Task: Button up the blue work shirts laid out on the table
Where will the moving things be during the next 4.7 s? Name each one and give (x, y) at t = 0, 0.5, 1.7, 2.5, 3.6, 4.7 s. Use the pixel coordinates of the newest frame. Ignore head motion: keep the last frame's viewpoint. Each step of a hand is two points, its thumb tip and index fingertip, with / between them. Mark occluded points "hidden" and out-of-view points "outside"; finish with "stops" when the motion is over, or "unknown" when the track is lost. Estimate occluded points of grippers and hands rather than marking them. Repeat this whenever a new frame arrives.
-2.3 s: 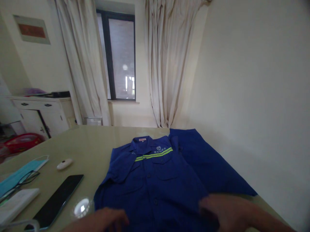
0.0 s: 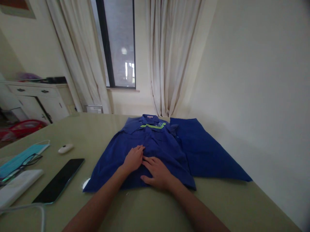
blue work shirt with neon stripes: (144, 152) (146, 150) (146, 150) (147, 148) (147, 150) (147, 143)
left hand: (142, 152)/(145, 148) (143, 151)/(146, 148) (148, 156)/(148, 159) (150, 164)/(153, 159) (151, 163)/(154, 161) (147, 153)/(149, 154)
right hand: (142, 179)/(140, 162) (148, 179)/(150, 172) (149, 165)/(148, 166) (152, 162)/(151, 164) (156, 160)/(157, 164) (157, 147)/(156, 150)

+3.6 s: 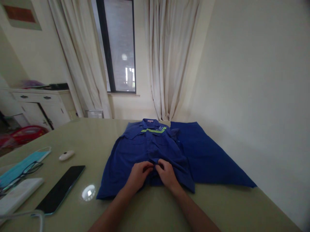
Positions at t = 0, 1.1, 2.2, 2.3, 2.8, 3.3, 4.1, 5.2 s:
blue work shirt with neon stripes: (149, 155) (148, 148) (147, 152) stops
left hand: (152, 168)/(156, 167) (149, 158)/(150, 159) (145, 160)/(150, 156) (145, 160)/(150, 156) (148, 159)/(153, 154) (147, 158)/(149, 159) (147, 159)/(149, 162) (147, 160)/(149, 163)
right hand: (157, 165)/(159, 170) (158, 152)/(157, 155) (150, 162)/(154, 161) (153, 162)/(153, 161) (154, 154)/(153, 156) (151, 156)/(151, 158) (153, 157)/(151, 161) (155, 160)/(152, 161)

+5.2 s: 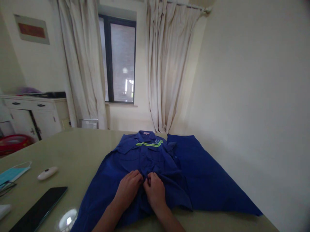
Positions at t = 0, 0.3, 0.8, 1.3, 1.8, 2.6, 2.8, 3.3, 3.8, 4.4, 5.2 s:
left hand: (140, 180)/(143, 183) (141, 179)/(144, 179) (140, 179)/(143, 181) (142, 178)/(143, 182) (140, 178)/(142, 180) (140, 174)/(142, 173) (141, 175)/(144, 174) (140, 177)/(141, 179) (139, 177)/(140, 180) (141, 176)/(143, 176) (141, 177)/(143, 178)

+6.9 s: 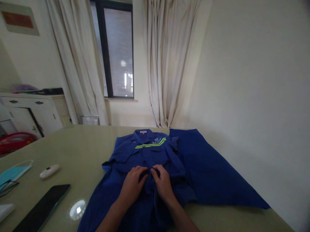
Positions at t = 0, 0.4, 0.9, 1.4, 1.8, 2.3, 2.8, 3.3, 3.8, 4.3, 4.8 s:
left hand: (146, 175)/(148, 171) (144, 175)/(150, 168) (143, 175)/(148, 168) (144, 176)/(149, 169) (146, 172)/(149, 168) (144, 172)/(148, 169) (146, 173)/(151, 171) (141, 173)/(146, 170) (136, 171)/(142, 169) (145, 166)/(145, 164) (145, 164)/(147, 164)
right hand: (152, 169)/(150, 171) (152, 168)/(151, 170) (149, 173)/(146, 174) (151, 171)/(150, 173) (149, 171)/(147, 173) (148, 173)/(147, 174) (152, 170)/(149, 169) (158, 169)/(156, 171) (144, 177)/(144, 179) (147, 174)/(145, 168) (148, 170)/(145, 165)

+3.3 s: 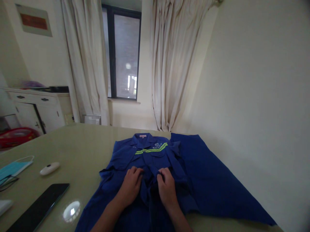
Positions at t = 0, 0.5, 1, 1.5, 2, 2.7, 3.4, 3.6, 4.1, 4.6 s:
blue work shirt with neon stripes: (144, 175) (142, 178) (142, 179) (142, 179) (142, 180) (142, 180) (143, 180) (142, 181) (141, 184) (141, 187)
left hand: (141, 176)/(146, 173) (136, 174)/(142, 172) (145, 170)/(145, 168) (146, 168)/(147, 167) (147, 167)/(147, 172) (146, 169)/(147, 172) (147, 171)/(150, 172) (145, 176)/(149, 175) (138, 173)/(136, 177) (143, 167)/(143, 171)
right hand: (159, 173)/(156, 175) (144, 181)/(144, 183) (147, 178)/(145, 171) (148, 173)/(145, 168) (147, 173)/(145, 171) (149, 173)/(145, 173) (152, 172)/(152, 171) (148, 175)/(147, 168) (144, 182)/(143, 187) (146, 178)/(143, 174)

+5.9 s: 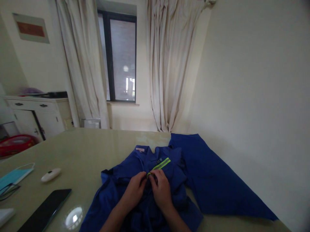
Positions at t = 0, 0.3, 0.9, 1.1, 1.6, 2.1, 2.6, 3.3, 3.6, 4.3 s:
blue work shirt with neon stripes: (145, 188) (146, 189) (139, 177) (134, 176) (134, 167) (137, 165) (142, 172) (136, 155) (132, 155) (108, 152)
folded plain blue garment: (212, 177) (212, 177) (212, 177) (212, 177) (212, 177) (212, 177) (212, 177) (212, 177) (210, 174) (197, 183)
left hand: (147, 176)/(151, 178) (145, 181)/(149, 176) (128, 157)/(132, 155) (122, 150)/(126, 151) (137, 184)/(134, 169) (126, 163)/(122, 167) (128, 167)/(128, 158) (115, 140)/(115, 142) (123, 147)/(122, 142) (151, 192)/(150, 172)
right hand: (151, 173)/(149, 172) (166, 167)/(164, 167) (140, 194)/(137, 182) (139, 191)/(137, 175) (144, 162)/(144, 155) (152, 175)/(150, 176) (168, 173)/(166, 179) (193, 166)/(190, 165) (191, 167)/(197, 165) (175, 173)/(173, 181)

